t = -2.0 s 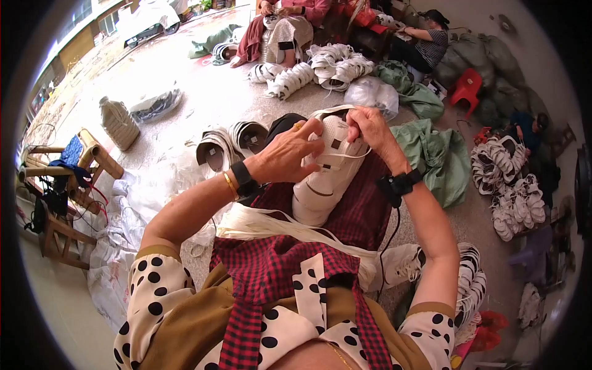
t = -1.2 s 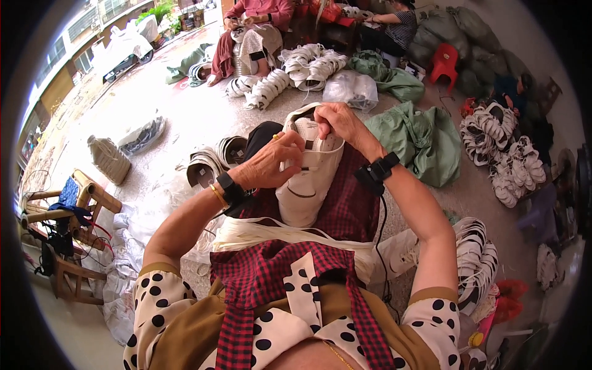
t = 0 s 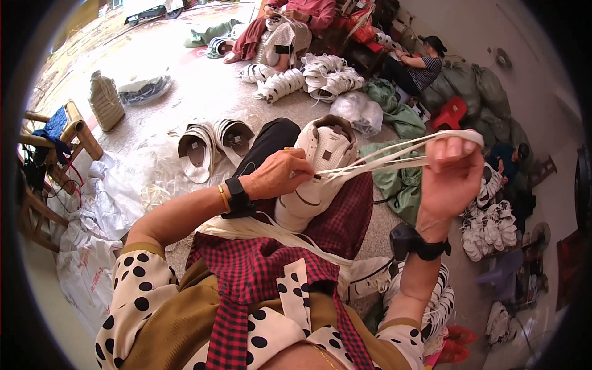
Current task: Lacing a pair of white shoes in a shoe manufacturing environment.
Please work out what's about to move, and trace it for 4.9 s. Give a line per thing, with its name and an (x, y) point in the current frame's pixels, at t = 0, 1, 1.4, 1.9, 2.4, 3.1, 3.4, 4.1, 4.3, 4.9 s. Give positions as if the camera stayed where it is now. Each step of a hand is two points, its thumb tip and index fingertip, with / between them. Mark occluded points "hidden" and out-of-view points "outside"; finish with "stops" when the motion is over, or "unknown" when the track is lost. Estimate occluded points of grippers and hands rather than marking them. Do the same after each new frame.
white shoelace: (384, 157) (395, 144) (326, 167) (318, 168) (318, 169) (320, 161) (375, 176) (356, 181) (331, 174) (325, 173)
left hand: (306, 176)/(311, 172) (344, 174)/(342, 178) (229, 90)/(234, 93) (229, 124)/(221, 134) (323, 142)/(311, 147) (326, 141)/(320, 148) (328, 143)/(323, 150) (316, 139)/(312, 144) (308, 144)/(303, 149) (313, 146)/(306, 154)
right hand: (479, 147)/(470, 151) (490, 123)/(475, 120) (454, 165)/(451, 165) (382, 166)/(379, 167) (327, 186)/(327, 175) (318, 179)/(328, 173) (450, 193)/(452, 199) (445, 203)/(445, 199) (382, 194)/(386, 175) (331, 183)/(332, 169)

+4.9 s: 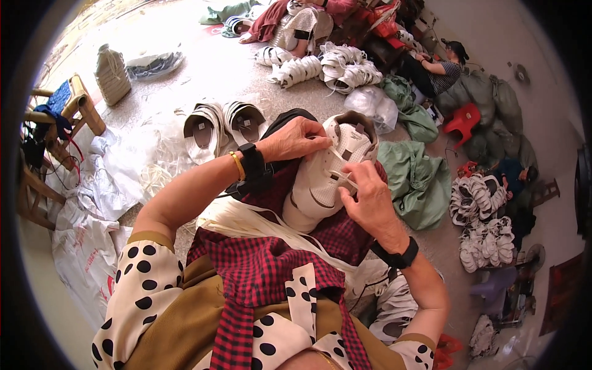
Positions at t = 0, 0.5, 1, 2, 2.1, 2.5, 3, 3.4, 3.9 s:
white shoelace: (340, 174) (334, 167) (330, 170) (344, 175) (350, 178) (345, 174) (332, 171) stops
left hand: (331, 143)/(322, 150) (330, 144)/(321, 152) (294, 146)/(288, 145) (109, 75)/(117, 67) (97, 72)/(101, 65) (130, 72)/(137, 61) (318, 150)/(323, 148) (307, 150)/(309, 148) (304, 156)/(307, 154)
right hand: (346, 186)/(349, 170) (333, 169)/(329, 174) (355, 174)/(358, 180) (474, 244)/(476, 236) (482, 254)/(484, 247) (465, 239)/(468, 231) (354, 179)/(357, 178) (348, 172)/(351, 169) (346, 176)/(350, 171)

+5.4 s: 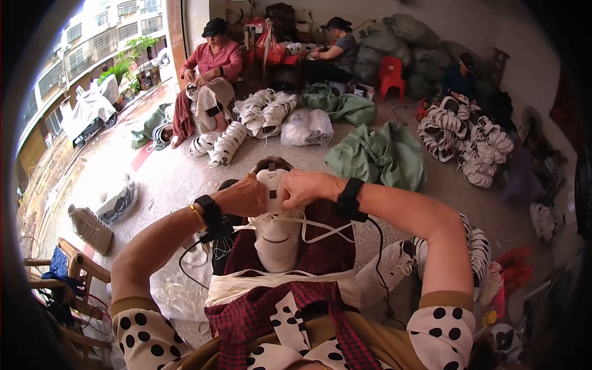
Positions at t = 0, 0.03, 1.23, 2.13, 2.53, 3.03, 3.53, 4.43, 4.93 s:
white shoelace: (289, 219) (288, 219) (291, 218) (279, 205) (274, 210) (277, 208) (258, 205) (275, 209) (280, 206)
left hand: (260, 208)/(257, 208) (262, 207)/(257, 208) (288, 208)/(282, 212) (167, 196)/(164, 193) (255, 226)/(252, 213) (248, 207)/(246, 205) (203, 198)/(202, 201) (264, 220)/(255, 213) (251, 201)/(244, 206)
right hand: (291, 207)/(289, 206) (290, 208)/(290, 206) (279, 195)/(273, 193) (423, 129)/(415, 127) (306, 226)/(300, 217) (304, 211)/(307, 204) (297, 207)/(289, 198) (297, 197)/(296, 194) (304, 191)/(309, 193)

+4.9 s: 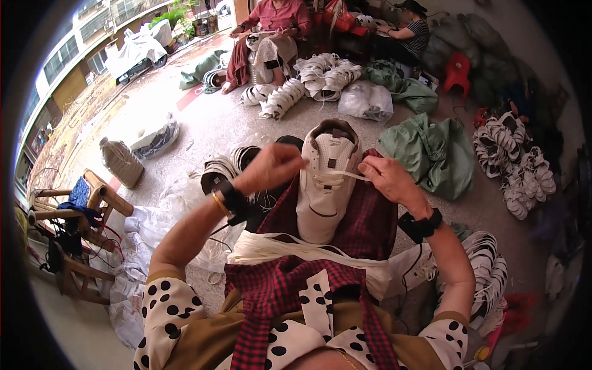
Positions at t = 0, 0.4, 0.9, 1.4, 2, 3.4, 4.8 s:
white shoelace: (333, 174) (332, 175) (332, 174) (329, 174) (347, 176) (338, 178) (328, 175)
left hand: (304, 161)/(295, 166) (296, 168)/(300, 157) (307, 170)/(303, 166) (338, 150)/(334, 151) (300, 162)/(297, 164) (146, 136)/(154, 128) (305, 170)/(301, 170)
right hand: (363, 165)/(366, 168) (362, 173)/(367, 178) (359, 174)/(361, 169) (343, 170)/(342, 163) (431, 187)/(435, 177) (513, 204)/(511, 198) (353, 174)/(356, 171)

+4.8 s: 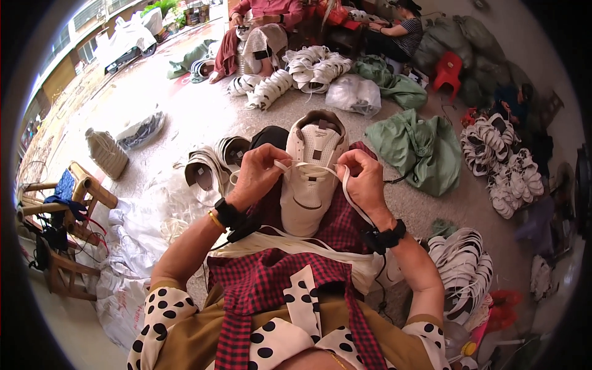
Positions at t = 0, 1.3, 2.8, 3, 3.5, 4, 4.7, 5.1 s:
white shoelace: (313, 166) (314, 170) (321, 172) (320, 173) (319, 172) (322, 174) (320, 173) (325, 168)
left hand: (289, 161)/(286, 162) (286, 154)/(309, 149) (303, 154)/(303, 149) (301, 154)/(299, 152) (305, 152)/(302, 152) (309, 157)/(310, 152) (316, 157)/(334, 115) (319, 151)/(329, 119)
right hand: (339, 167)/(342, 164) (332, 147)/(327, 139) (316, 134)/(319, 133) (316, 132)/(314, 133) (315, 132)/(314, 132) (322, 131)/(318, 132) (334, 163)/(335, 143) (383, 142)/(387, 140)

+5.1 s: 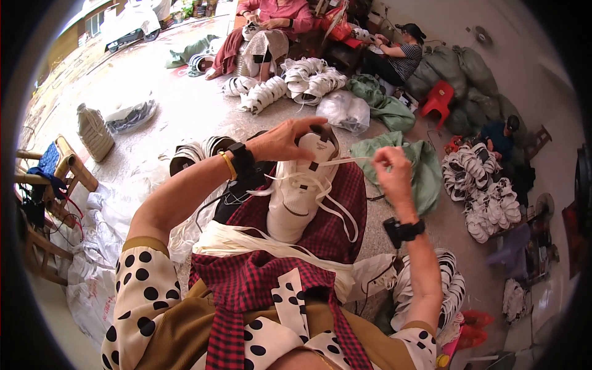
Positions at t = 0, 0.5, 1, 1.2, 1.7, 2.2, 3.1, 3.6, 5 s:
white shoelace: (314, 179) (322, 189) (319, 190) (305, 178) (301, 177) (314, 179) (318, 179) (311, 174) (304, 177)
left hand: (312, 161)/(325, 132) (312, 172)/(315, 171) (308, 172)/(309, 174) (269, 147)/(272, 147) (272, 122)/(273, 121) (318, 144)/(317, 132) (309, 169)/(317, 160) (309, 172)/(305, 164) (298, 167)/(302, 162)
right hand: (373, 160)/(376, 158) (330, 181)/(334, 179) (327, 179)/(335, 160) (330, 181)/(336, 158) (293, 136)/(291, 138) (350, 163)/(344, 163) (329, 170)/(330, 173) (320, 168)/(323, 165) (322, 164)/(323, 162)

